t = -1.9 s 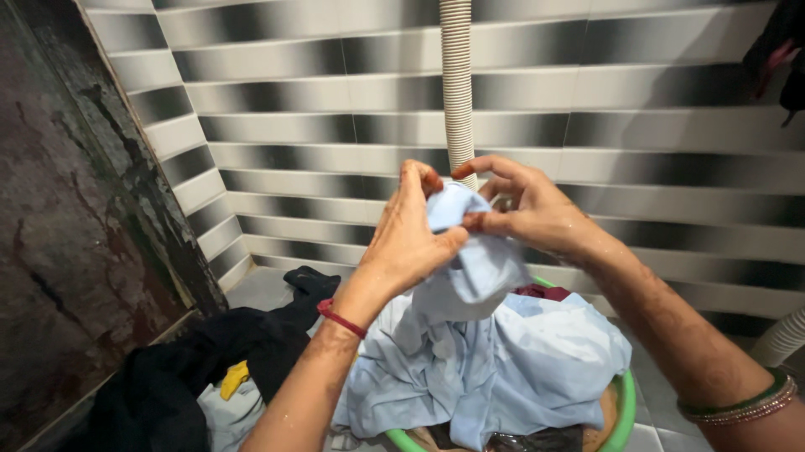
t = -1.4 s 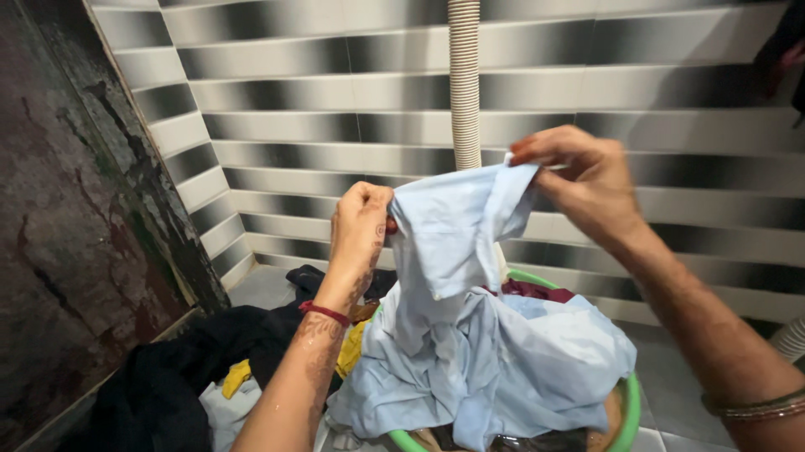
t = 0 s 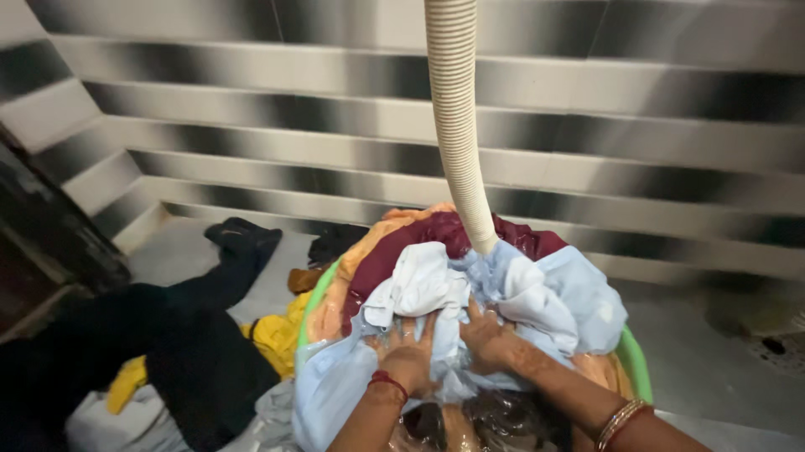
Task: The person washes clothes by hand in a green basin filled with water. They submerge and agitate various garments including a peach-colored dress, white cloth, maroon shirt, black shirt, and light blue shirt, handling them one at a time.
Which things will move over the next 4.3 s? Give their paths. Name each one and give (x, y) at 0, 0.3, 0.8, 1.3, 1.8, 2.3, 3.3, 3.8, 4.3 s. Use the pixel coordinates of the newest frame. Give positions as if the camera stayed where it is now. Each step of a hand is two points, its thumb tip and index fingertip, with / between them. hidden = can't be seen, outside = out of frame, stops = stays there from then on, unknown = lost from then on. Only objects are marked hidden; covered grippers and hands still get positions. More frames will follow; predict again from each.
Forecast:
light blue shirt: (459, 320) (458, 326) (461, 334) (453, 334) (465, 332) (476, 335) (454, 339) (456, 351) (459, 355)
left hand: (443, 388)/(430, 310) (444, 383)/(430, 327) (394, 394)/(348, 328) (475, 355)/(420, 314) (433, 379)/(426, 369) (418, 379)/(389, 297) (458, 397)/(443, 330) (397, 309)/(380, 297) (295, 432)/(290, 399)
right hand: (472, 372)/(464, 326) (470, 378)/(461, 346) (522, 302)/(523, 279) (490, 374)/(482, 317) (491, 353)/(477, 332) (413, 345)/(413, 304) (515, 393)/(510, 330) (482, 329)/(488, 307) (298, 353)/(290, 336)

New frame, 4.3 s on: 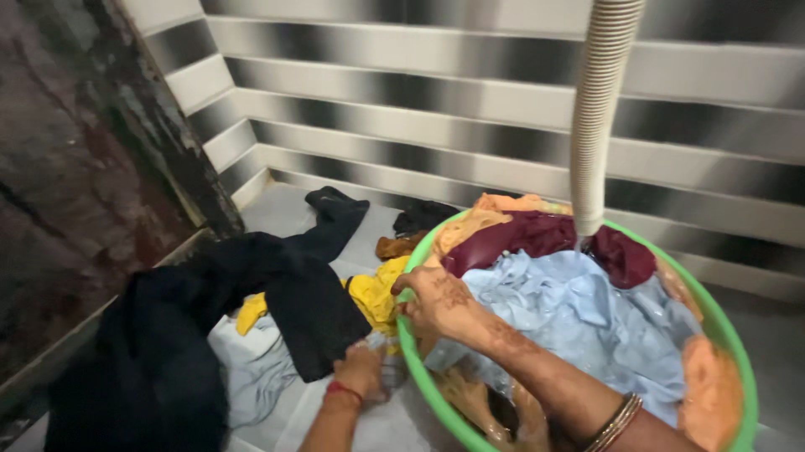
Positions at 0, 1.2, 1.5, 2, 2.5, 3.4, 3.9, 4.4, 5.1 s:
grey sock with white cuff: (384, 358) (493, 269) (501, 289) (495, 252) (504, 273) (512, 263) (543, 263) (554, 259) (562, 258)
left hand: (381, 380)/(378, 351) (472, 222)/(446, 219) (465, 219)/(466, 228) (449, 195)/(468, 203) (443, 211)/(457, 213) (461, 221)/(472, 223) (468, 243)/(467, 236) (500, 255)/(482, 241) (508, 238)/(512, 235)
right hand: (407, 307)/(400, 291) (486, 206)/(473, 203) (487, 230)/(481, 203) (514, 203)/(490, 203) (490, 247)/(477, 236) (493, 254)/(486, 249) (512, 246)/(500, 237) (522, 226)/(507, 219) (536, 225)/(513, 218)

